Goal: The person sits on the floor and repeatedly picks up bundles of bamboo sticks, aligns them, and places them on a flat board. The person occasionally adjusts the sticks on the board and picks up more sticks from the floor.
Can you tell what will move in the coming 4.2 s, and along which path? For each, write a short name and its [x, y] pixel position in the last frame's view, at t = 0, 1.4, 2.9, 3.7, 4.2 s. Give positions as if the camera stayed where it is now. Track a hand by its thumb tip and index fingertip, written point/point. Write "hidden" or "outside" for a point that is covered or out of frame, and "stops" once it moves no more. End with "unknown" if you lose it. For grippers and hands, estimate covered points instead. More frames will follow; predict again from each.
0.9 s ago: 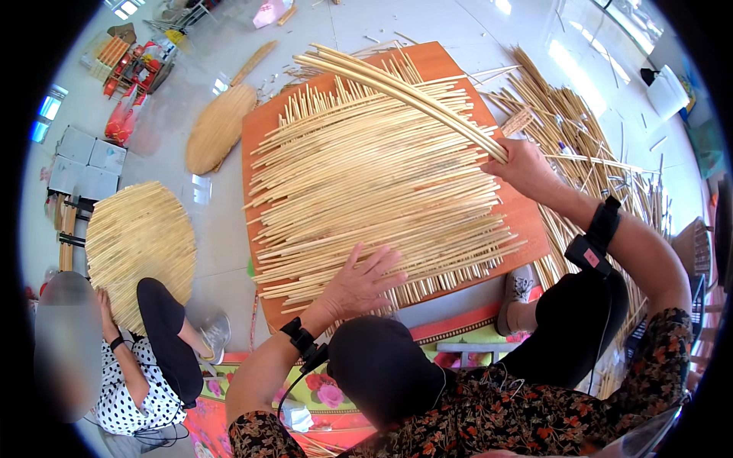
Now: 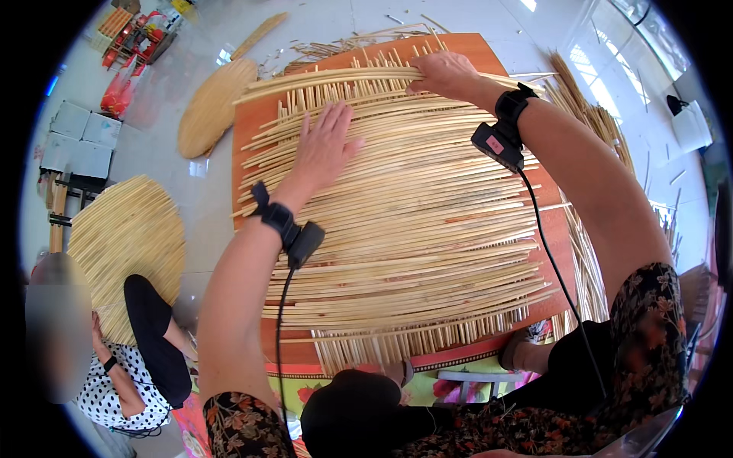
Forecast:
bundle of long pale bamboo sticks: [384, 76] [386, 102] [373, 99] stops
left hand: [363, 143]/[350, 108] [373, 132]/[352, 103] [406, 140]/[381, 107] [406, 158]/[380, 125] [405, 166]/[381, 128]
right hand: [411, 90]/[421, 76] [409, 121]/[406, 87] [532, 405]/[530, 371] [517, 407]/[517, 381] [518, 408]/[519, 388]

